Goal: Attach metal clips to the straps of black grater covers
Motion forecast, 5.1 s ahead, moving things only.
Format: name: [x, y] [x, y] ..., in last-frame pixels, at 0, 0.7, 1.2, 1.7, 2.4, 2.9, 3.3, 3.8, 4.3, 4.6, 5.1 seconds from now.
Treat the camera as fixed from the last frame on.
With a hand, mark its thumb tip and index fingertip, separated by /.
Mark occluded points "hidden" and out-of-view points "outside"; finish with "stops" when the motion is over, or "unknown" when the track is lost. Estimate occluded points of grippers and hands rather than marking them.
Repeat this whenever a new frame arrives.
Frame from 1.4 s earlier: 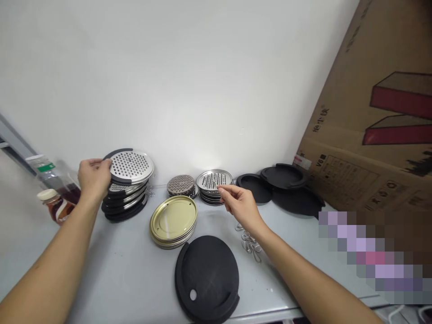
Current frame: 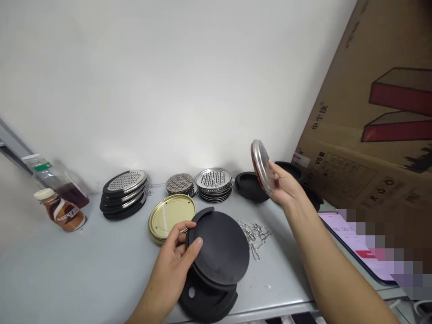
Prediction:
black round grater cover: [218, 247] [222, 269] stops
perforated metal lid: [263, 168] [233, 197] [233, 199] [231, 211] [211, 201] [225, 187] [227, 184] [220, 189] [212, 199] [209, 203] [219, 181]
red-backed round metal tray: [257, 171] [225, 198] [217, 204] [213, 209] [181, 187] [167, 197] [171, 214] [161, 214] [165, 215] stops
white perforated disc: hidden hidden hidden hidden [210, 201] [226, 186] [228, 184] [221, 190] [209, 200] [206, 205] [172, 171]
left hand: [200, 239]/[194, 226] [239, 225]/[221, 178] [228, 226]/[221, 188] [220, 227]/[214, 191] [165, 179]/[178, 175] [156, 188]/[158, 181] [169, 198]/[170, 190] [199, 213]/[199, 204] [203, 209]/[201, 193] [214, 219]/[207, 195] [159, 167]/[163, 172]
right hand: [266, 159]/[263, 162] [225, 183]/[219, 187] [234, 181]/[208, 183] [229, 190]/[211, 191] [231, 179]/[208, 184] [241, 175]/[229, 172] [243, 175]/[234, 170] [237, 177]/[227, 174] [228, 181]/[221, 182] [221, 190]/[215, 187] [233, 171]/[232, 173]

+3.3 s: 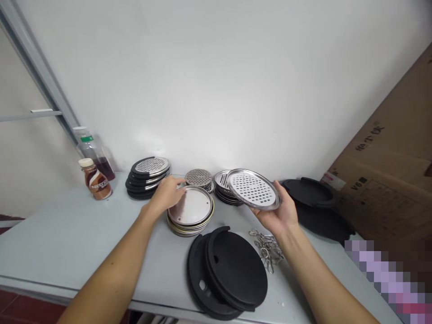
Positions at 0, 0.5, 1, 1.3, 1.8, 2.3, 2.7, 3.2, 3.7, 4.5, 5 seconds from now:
perforated metal lid: [253, 189] [245, 193] [236, 200] [232, 203] [243, 184] [231, 177] stops
white perforated disc: [252, 189] [245, 193] [233, 200] [229, 205] [198, 165] [197, 174] stops
black round grater cover: [138, 172] [138, 172] [138, 172] [138, 172] [138, 172] [138, 172] [138, 172] [140, 169] [203, 176] [254, 223] [253, 248]
perforated metal lid: [152, 166] [152, 166] [152, 166] [152, 166] [152, 166] [152, 166] [152, 166] [153, 163] [216, 172] [289, 178] [298, 192]
round metal tray: hidden hidden hidden hidden hidden hidden hidden hidden hidden [285, 178] [279, 189]
left hand: [191, 189]/[192, 183] [220, 211]/[219, 202] [229, 208]/[229, 192] [237, 220]/[232, 195] [185, 158]/[188, 164] [187, 169]/[185, 168] [152, 160]/[143, 158] [141, 164]/[131, 166] [198, 154]/[196, 147] [226, 199]/[228, 199] [237, 233]/[234, 215]
right hand: [272, 183]/[262, 176] [266, 184]/[255, 178] [256, 186]/[247, 185] [249, 194]/[240, 189] [260, 177]/[258, 179] [249, 179]/[255, 175] [259, 184]/[259, 180] [257, 184]/[252, 182] [263, 181]/[255, 172] [294, 171]/[290, 178] [265, 187]/[260, 181]

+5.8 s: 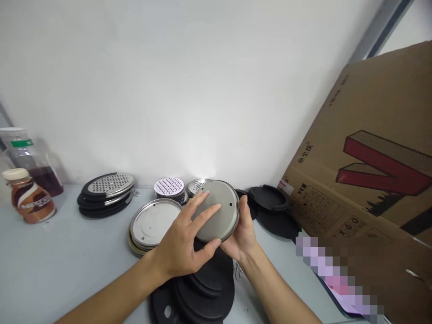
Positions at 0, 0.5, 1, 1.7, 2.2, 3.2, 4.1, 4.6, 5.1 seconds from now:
perforated metal lid: [236, 209] [226, 216] [225, 220] [212, 210] [216, 206] [207, 215] [204, 188] stops
round metal tray: [216, 212] [209, 221] [208, 225] [166, 191] [154, 193] [154, 221] stops
red-patterned perforated disc: hidden hidden hidden [207, 209] [212, 205] [196, 213] [167, 185] stops
black round grater cover: [92, 193] [92, 193] [92, 193] [92, 193] [92, 193] [92, 193] [92, 193] [91, 192] [100, 179]
perforated metal lid: [110, 184] [110, 184] [110, 184] [110, 184] [110, 184] [110, 184] [110, 184] [114, 184] [118, 173]
left hand: [214, 238]/[220, 205] [220, 248]/[214, 202] [218, 249]/[215, 204] [144, 174]/[164, 174] [147, 184]/[149, 177] [207, 233]/[205, 201] [161, 175]/[158, 171] [96, 173]/[89, 170] [99, 168]/[98, 165]
right hand: [242, 194]/[215, 194] [236, 206]/[204, 205] [229, 212]/[207, 206] [237, 191]/[211, 190] [234, 193]/[216, 189] [222, 199]/[205, 196] [216, 186]/[223, 179] [222, 199]/[223, 194] [227, 196]/[226, 191]

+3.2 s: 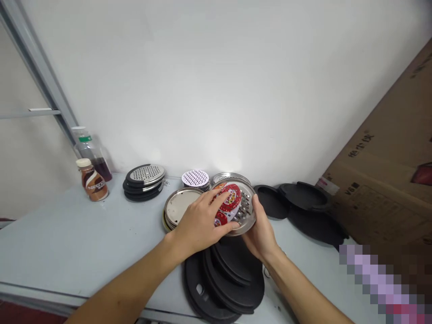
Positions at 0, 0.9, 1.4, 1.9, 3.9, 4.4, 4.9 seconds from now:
perforated metal lid: [236, 207] [230, 181] stops
red-patterned perforated disc: [226, 203] [194, 176] stops
black round grater cover: [134, 180] [134, 180] [133, 179] [140, 167] hidden hidden hidden
perforated metal lid: [147, 173] [147, 173] [149, 173] [153, 163] [288, 210] [284, 214] [265, 203]
round metal tray: hidden hidden hidden hidden [257, 209] [255, 218] [244, 210]
left hand: [237, 224]/[235, 193] [188, 166]/[185, 163] [135, 163]/[130, 161] [139, 158]/[137, 156] [279, 234]/[271, 190] [241, 206]/[242, 184] [256, 229]/[254, 194]
right hand: [253, 192]/[234, 188] [243, 179]/[250, 172] [251, 193]/[251, 188] [257, 190]/[255, 185] [284, 189]/[256, 190] [284, 204]/[259, 201] [265, 214]/[258, 181]

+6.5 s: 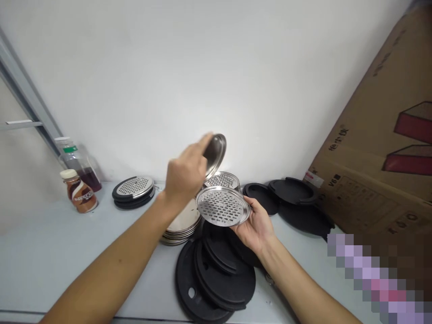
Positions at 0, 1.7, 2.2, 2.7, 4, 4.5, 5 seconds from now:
perforated metal lid: [223, 206] hidden [220, 178] stops
round metal tray: [212, 157] [178, 210] stops
silver perforated disc: [221, 206] [183, 176] stops
black round grater cover: [121, 193] [121, 193] [118, 195] [105, 180] [250, 244] [253, 246] [253, 246]
perforated metal lid: [135, 185] [135, 185] [132, 186] [120, 169] [268, 176] [298, 199] [284, 196]
round metal tray: hidden hidden hidden hidden [255, 175] [270, 203] [259, 197]
left hand: [200, 157]/[210, 133] [176, 169]/[174, 168] [121, 186]/[115, 185] [107, 173]/[102, 176] [237, 225]/[241, 213] [281, 242]/[274, 187] [265, 225]/[263, 186]

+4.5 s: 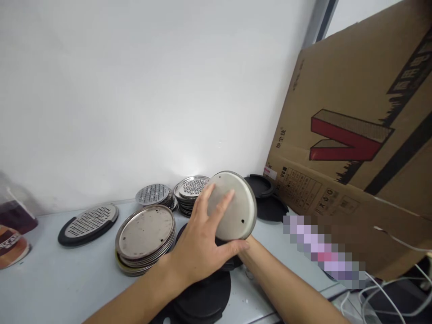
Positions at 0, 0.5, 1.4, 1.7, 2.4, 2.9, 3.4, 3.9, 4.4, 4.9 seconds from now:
perforated metal lid: [251, 198] [242, 197] [230, 190] [233, 191] [224, 202] [222, 205] [222, 205] [212, 202] [220, 195] [216, 195]
round metal tray: [229, 206] [221, 202] [215, 197] [216, 199] [208, 210] [207, 212] [207, 211] [178, 195] [159, 184] [149, 228]
silver perforated disc: hidden hidden hidden hidden hidden hidden hidden [207, 203] [217, 196] [214, 197]
left hand: [242, 241]/[231, 190] [229, 228]/[224, 191] [219, 213]/[214, 186] [220, 218]/[215, 188] [220, 231]/[213, 178] [218, 231]/[214, 179] [214, 231]/[216, 179] unknown

